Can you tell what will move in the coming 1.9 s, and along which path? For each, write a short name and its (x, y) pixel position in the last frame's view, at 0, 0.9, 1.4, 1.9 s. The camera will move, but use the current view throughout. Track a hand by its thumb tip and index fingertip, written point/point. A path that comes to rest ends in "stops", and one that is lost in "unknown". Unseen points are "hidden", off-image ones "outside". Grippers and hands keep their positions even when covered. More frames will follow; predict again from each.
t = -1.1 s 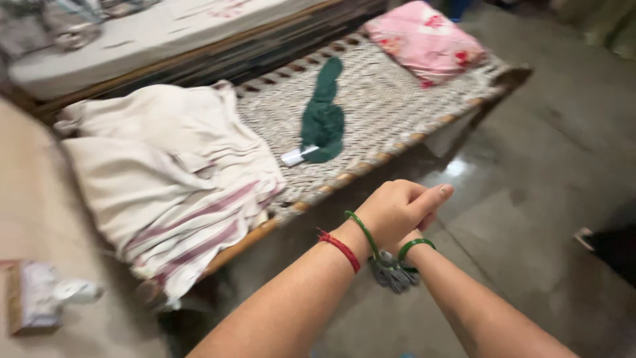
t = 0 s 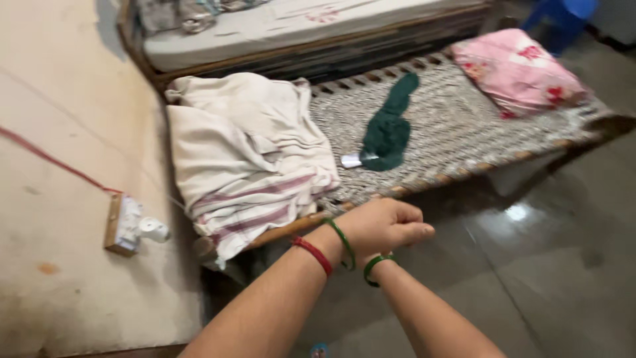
grey string mop: hidden outside (405, 325) (237, 268)
left hand: (430, 234)/(410, 243) outside (525, 265)/(488, 289) (385, 265)/(374, 270)
right hand: (350, 218)/(352, 213) (537, 356)/(545, 347) unknown

